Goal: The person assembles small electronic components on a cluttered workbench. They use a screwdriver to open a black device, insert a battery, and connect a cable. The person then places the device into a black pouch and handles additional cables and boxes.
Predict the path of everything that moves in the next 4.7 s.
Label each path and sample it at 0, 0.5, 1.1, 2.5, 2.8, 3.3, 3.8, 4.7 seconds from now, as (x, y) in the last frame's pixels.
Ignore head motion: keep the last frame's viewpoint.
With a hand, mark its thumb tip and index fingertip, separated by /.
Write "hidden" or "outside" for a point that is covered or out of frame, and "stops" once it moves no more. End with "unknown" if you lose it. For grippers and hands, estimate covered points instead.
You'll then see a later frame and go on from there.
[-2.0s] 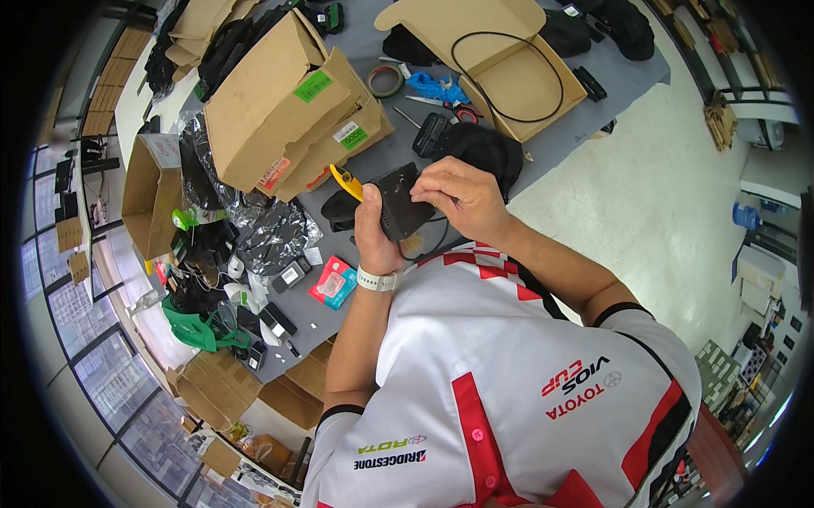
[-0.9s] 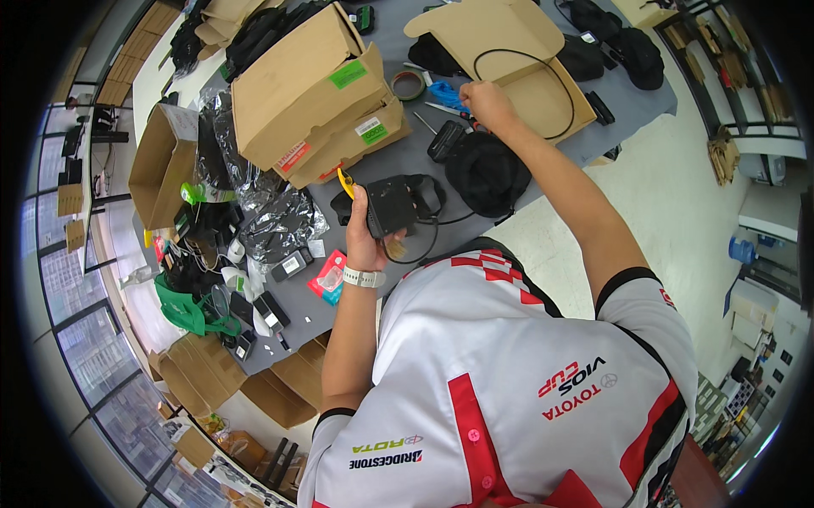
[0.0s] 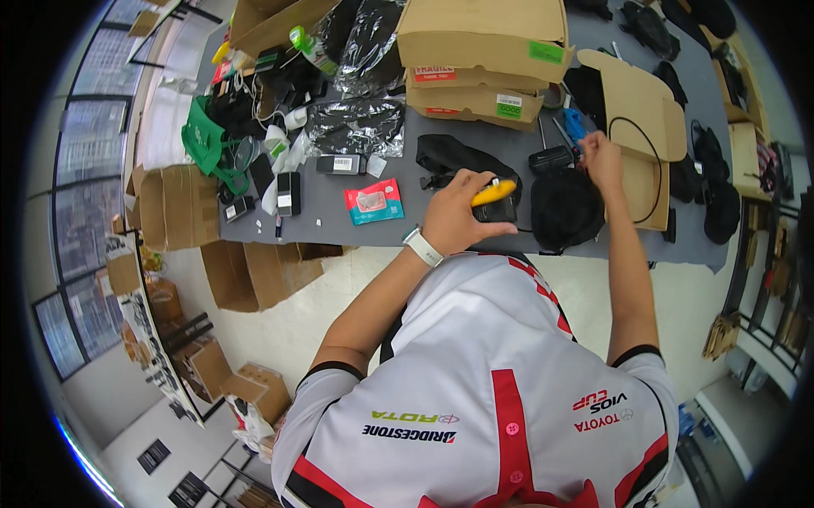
small black square electronic device: (493, 207) (505, 226) (457, 214) (461, 224) stops
yellow-handled paintbrush: (488, 194) (514, 262) (466, 233) (323, 203) stops
black battery pack with white label: (341, 164) (341, 164) (341, 164) (359, 165) (360, 165) (357, 171) (387, 184) (388, 192)
short black power cable: (492, 217) (474, 211) (422, 176) (381, 164) (390, 158) (405, 163) (416, 169) (417, 179)
left hand: (509, 229)/(493, 175) (498, 246)/(521, 231) (452, 232)/(467, 211) (351, 149)/(333, 171) (363, 148)/(358, 169) (378, 178)/(355, 161) (390, 204)/(391, 163) (389, 212)/(393, 173)
right hand: (577, 138)/(585, 147) (469, 190)/(459, 210) (414, 160)/(411, 164) (414, 171)/(411, 165) (418, 162)/(413, 160) (422, 166)/(424, 168) (420, 179)/(423, 179) (416, 183)/(424, 188)

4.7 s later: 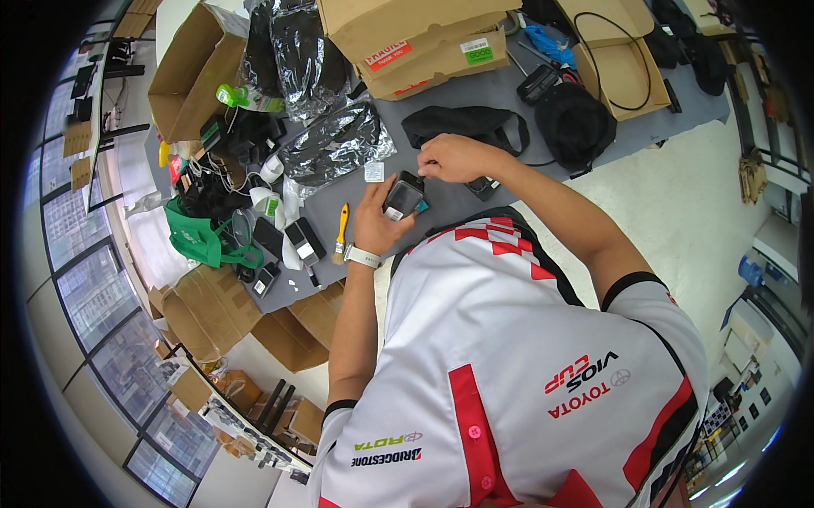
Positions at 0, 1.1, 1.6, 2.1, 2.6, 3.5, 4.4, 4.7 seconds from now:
small black square electronic device: (483, 185) (483, 185) (483, 185) (482, 181) (463, 189) (444, 186) stops
short black power cable: (430, 174) (436, 165) (416, 142) stops
black pouch with strap: (458, 126) (458, 126) (449, 124) (453, 125) (453, 125) (460, 95) (470, 34) (577, 54)
red and teal wipes packet: (418, 206) (418, 206) (418, 206) (418, 206) (378, 211) (365, 222) stops
left hand: (413, 214)/(396, 175) (420, 206)/(396, 174) (408, 210)/(385, 187) (425, 205)/(401, 185) (428, 200)/(402, 187) (405, 190)/(370, 189) (517, 44)/(504, 18) (576, 88)/(567, 31)
right hand: (423, 173)/(433, 174) (422, 164)/(426, 164) (481, 107)/(491, 107) (489, 172)/(491, 155) (474, 206)/(456, 172) (486, 93)/(488, 78) (576, 114)/(563, 102) (608, 57)/(594, 28)

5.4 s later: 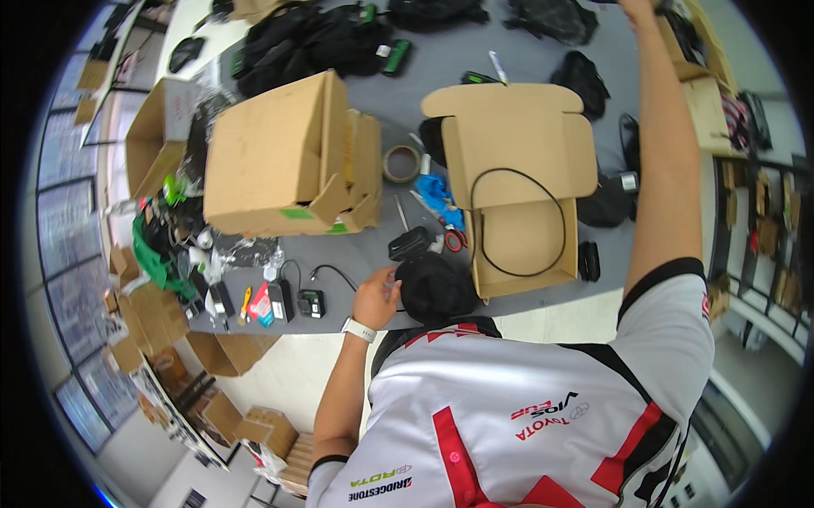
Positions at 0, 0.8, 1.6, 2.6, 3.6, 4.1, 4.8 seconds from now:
black cap with attached camera: (434, 286) (434, 286) (434, 286) (434, 286) (351, 320) (375, 340) (350, 362)
long black cable: (521, 174) (517, 169) (436, 340) (431, 377) (354, 368) (326, 386) (367, 381)
left hand: (399, 284)/(395, 270) (467, 274)/(452, 254) (317, 252)/(317, 248) (297, 249)/(298, 242) (292, 313)/(302, 310) (285, 304)/(294, 296) (327, 356)/(331, 353)
right hand: outside (560, 232)/(565, 234) (516, 382)/(501, 359) (468, 385)/(469, 357) (387, 330)/(363, 315) (407, 356)/(370, 347) (401, 345)/(376, 333)

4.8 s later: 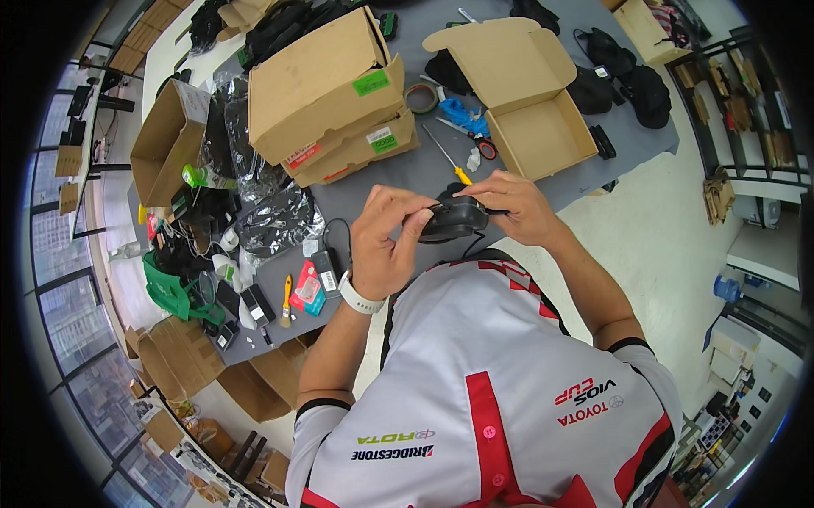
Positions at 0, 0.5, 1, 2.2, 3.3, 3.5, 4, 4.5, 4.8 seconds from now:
black cap with attached camera: (453, 216) (444, 227) (448, 231) (431, 218) (419, 83) (475, 5) outside outside outside
long black cable: (473, 244) (442, 265) (442, 272) (461, 262) (520, 158) (485, 193) (484, 199) (510, 240) (517, 263)
left hand: (427, 212)/(431, 205) (416, 223)/(419, 211) (420, 230)/(420, 222) (443, 194)/(423, 141) (479, 253)/(494, 235) (485, 265)/(449, 232) (456, 266)/(454, 269) (390, 401)/(388, 398) (365, 461)/(362, 461)
right hand: (488, 214)/(463, 199) (470, 227)/(455, 204) (470, 225)/(457, 203) (489, 214)/(472, 154) (525, 46)/(504, 54) (563, 10)/(540, 16) outside outside outside

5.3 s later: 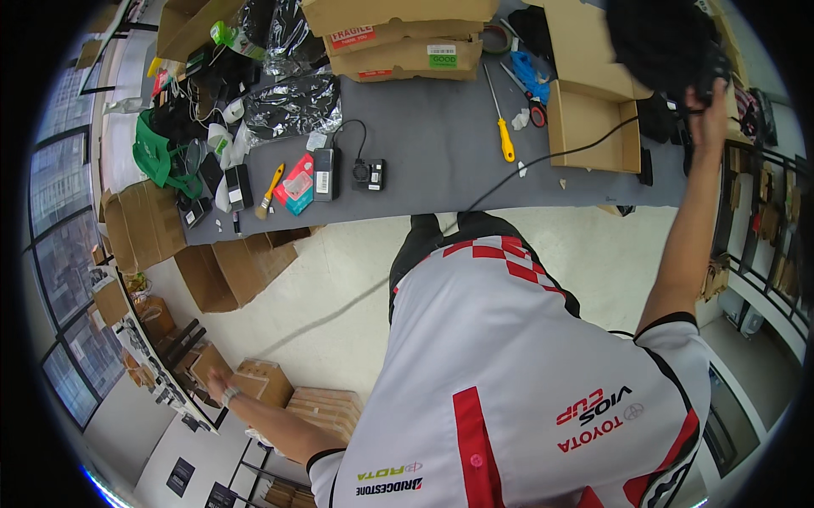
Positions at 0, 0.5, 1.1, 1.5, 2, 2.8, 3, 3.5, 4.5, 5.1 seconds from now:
small black square electronic device: (369, 174) (369, 174) (369, 174) (375, 169) (374, 143) (380, 150) (385, 149) stops
black cap with attached camera: (664, 41) (508, 78) (460, 136) stops
long black cable: (458, 220) (370, 204) (358, 205) (358, 213) (291, 226) (301, 231) (307, 232) (349, 231) stops
black item in clear plastic bag: (293, 108) (293, 108) (293, 108) (293, 108) (293, 108) (293, 108) (293, 108) (293, 108) (277, 83) (598, 144)
left hand: (202, 367)/(205, 363) (123, 175)/(136, 152) (246, 159)/(257, 148) (314, 160)/(328, 167) (365, 172)/(374, 186) (381, 173)/(385, 188) (386, 171)/(390, 184) (319, 115)/(321, 119) (240, 124)/(238, 111) (557, 126)/(547, 112)
right hand: (720, 79)/(703, 72) (588, 60)/(560, 66) (468, 114)/(478, 93) (383, 188)/(377, 148) (383, 149)/(382, 140) (386, 173)/(392, 132) (395, 172)/(395, 131) (412, 164)/(397, 127) (537, 141)/(562, 127) (617, 150)/(619, 139)

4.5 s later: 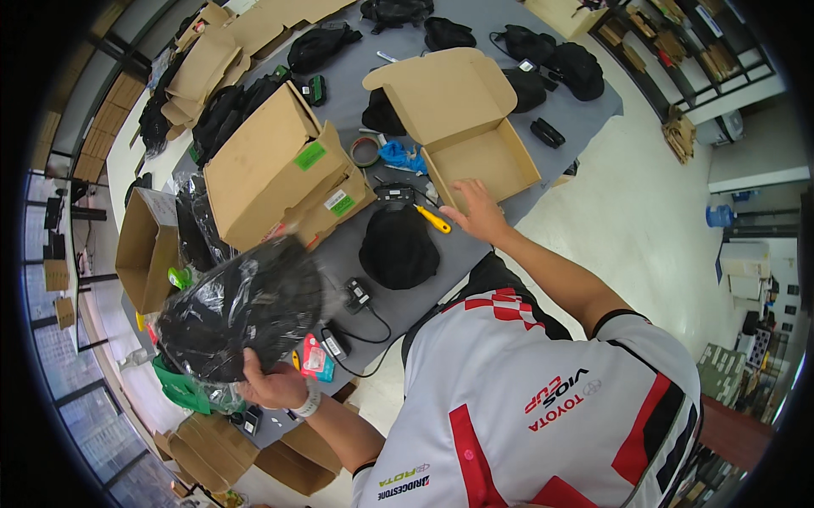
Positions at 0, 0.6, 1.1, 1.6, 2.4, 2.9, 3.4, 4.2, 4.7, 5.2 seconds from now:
black item in clear plastic bag: (244, 311) (484, 166) (479, 163) (477, 161) (472, 160) (464, 169) (474, 165) stops
thin black charger cable: hidden hidden hidden hidden hidden hidden (259, 287) (265, 309) (256, 291) (265, 292)
left hand: (241, 354)/(233, 345) (449, 182)/(435, 178) (444, 181)/(437, 173) (450, 163)/(444, 142) (466, 181)/(447, 165) (445, 194)/(438, 190) (265, 285)/(264, 294) (286, 316)/(296, 321) (267, 289)/(247, 294) (257, 308)/(259, 314)
right hand: (445, 206)/(453, 179) (507, 149)/(503, 139) (501, 150)/(492, 127) (495, 163)/(487, 150) (494, 178)/(484, 149) (491, 167)/(487, 147) (456, 246)/(453, 228) (362, 303)/(350, 289) (381, 302)/(370, 288) (377, 301)/(368, 287)

